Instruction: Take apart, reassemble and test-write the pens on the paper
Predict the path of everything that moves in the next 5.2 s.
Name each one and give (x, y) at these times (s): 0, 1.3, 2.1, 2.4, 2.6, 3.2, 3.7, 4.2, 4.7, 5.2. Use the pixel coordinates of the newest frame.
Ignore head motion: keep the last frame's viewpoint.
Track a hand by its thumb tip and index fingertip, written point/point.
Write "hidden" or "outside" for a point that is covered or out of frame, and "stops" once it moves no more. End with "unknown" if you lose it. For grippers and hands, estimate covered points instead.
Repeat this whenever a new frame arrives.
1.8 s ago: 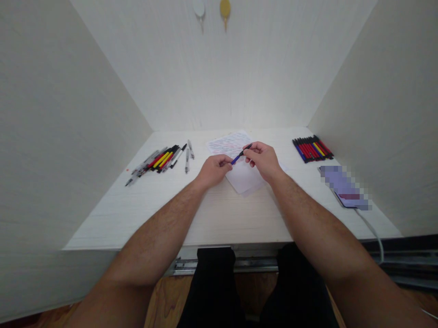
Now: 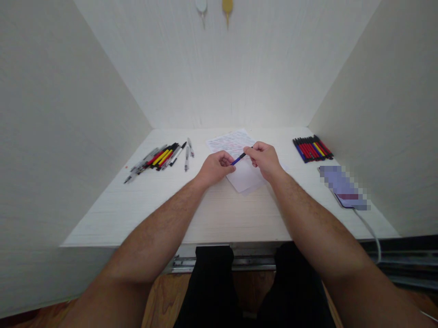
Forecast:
blue pen with black grip: (237, 159) (236, 162) (237, 158) (240, 155) (250, 151) (249, 151) (271, 137) (255, 151) stops
left hand: (236, 169)/(233, 163) (235, 164)/(237, 167) (233, 163)/(232, 162) (236, 163)/(237, 158) (239, 166)/(242, 156) (240, 169)/(243, 157) (233, 173)/(228, 160) (238, 176)/(233, 160) stops
right hand: (244, 148)/(253, 155) (245, 148)/(244, 149) (245, 145)/(253, 154) (245, 144)/(249, 152) (258, 134)/(259, 143) (250, 139)/(252, 142) (265, 137)/(264, 134) (241, 157)/(241, 162) (241, 160)/(240, 165) (243, 159)/(243, 165)

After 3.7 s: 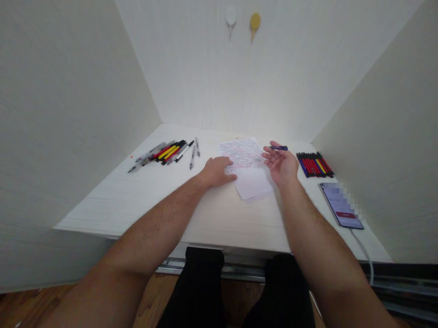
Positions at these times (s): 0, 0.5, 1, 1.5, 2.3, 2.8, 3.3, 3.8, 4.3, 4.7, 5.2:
blue pen with black grip: (279, 148) (260, 159) (257, 161) (260, 161) (261, 160) (259, 162) (260, 160) (261, 160) (263, 162) (259, 160) (255, 161)
right hand: (273, 147)/(272, 145) (246, 163)/(246, 167) (246, 166)/(244, 171) (248, 165)/(247, 171) (250, 166)/(249, 171) (248, 166)/(246, 169) (249, 166)/(247, 170) (250, 165)/(249, 170) (263, 159)/(263, 149) (264, 153)/(265, 149) (257, 154)/(259, 151)

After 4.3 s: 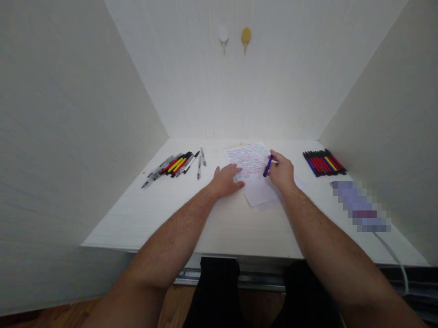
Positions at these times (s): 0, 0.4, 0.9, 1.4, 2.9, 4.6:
blue pen with black grip: (268, 165) (267, 163) (263, 164) (263, 162) (306, 163) (311, 165)
left hand: (243, 184)/(242, 170) (248, 180)/(243, 169) (248, 179)/(244, 172) (249, 178)/(249, 177) (246, 187)/(245, 180) (193, 166)/(189, 165)
right hand: (268, 162)/(268, 152) (268, 156)/(269, 152) (262, 158)/(263, 155) (259, 158)/(262, 157) (295, 166)/(300, 166) (279, 169)/(283, 167)

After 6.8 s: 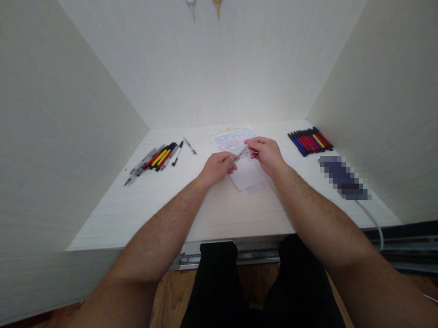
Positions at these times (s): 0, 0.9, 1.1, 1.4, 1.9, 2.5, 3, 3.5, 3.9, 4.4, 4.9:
clear pen barrel: (240, 155) (238, 158) (238, 158) (230, 168) (227, 173) (232, 172) (236, 173) stops
black ink refill: hidden hidden hidden (250, 148) (258, 166) (282, 179) (282, 179) (282, 179) (288, 175) (264, 166) (264, 166)
clear pen tip section: hidden hidden hidden (264, 144) (264, 152) (258, 170) stops
left hand: (236, 159)/(237, 161) (238, 158)/(240, 164) (238, 159)/(240, 165) (236, 163)/(241, 164) (234, 165)/(238, 161) (237, 162)/(236, 161) (222, 156)/(222, 158) (216, 161)/(218, 161) (219, 176)/(220, 176) (220, 181)/(221, 180) (220, 180)/(220, 180)
right hand: (247, 143)/(246, 144) (243, 143)/(246, 145) (242, 144)/(245, 145) (256, 131)/(257, 135) (256, 138)/(258, 143) (254, 150)/(257, 151) (268, 144)/(271, 148) (286, 143)/(284, 147) (290, 181)/(290, 172) (288, 174)/(285, 172) (322, 169)/(339, 163)

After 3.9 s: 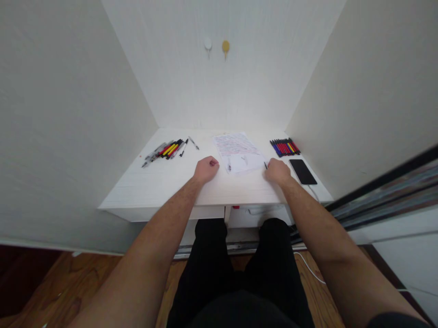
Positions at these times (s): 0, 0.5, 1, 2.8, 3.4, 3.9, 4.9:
black ink refill: (266, 166) (250, 162) stops
right hand: (268, 173)/(269, 167) (267, 167)/(265, 167) (289, 165)/(301, 162) unknown

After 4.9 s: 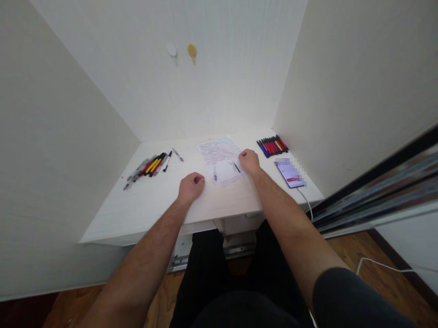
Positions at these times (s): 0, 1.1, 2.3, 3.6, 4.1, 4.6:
clear pen barrel: (215, 174) (213, 167) stops
black ink refill: (237, 168) (238, 163) (222, 148) (220, 156) stops
left hand: (202, 180)/(203, 180) (215, 169)/(216, 165) (217, 165)/(222, 158) stops
right hand: (242, 156)/(239, 158) (241, 167)/(240, 163) (224, 146)/(225, 145) (227, 143)/(228, 144) (225, 146)/(225, 149) (232, 147)/(232, 145)

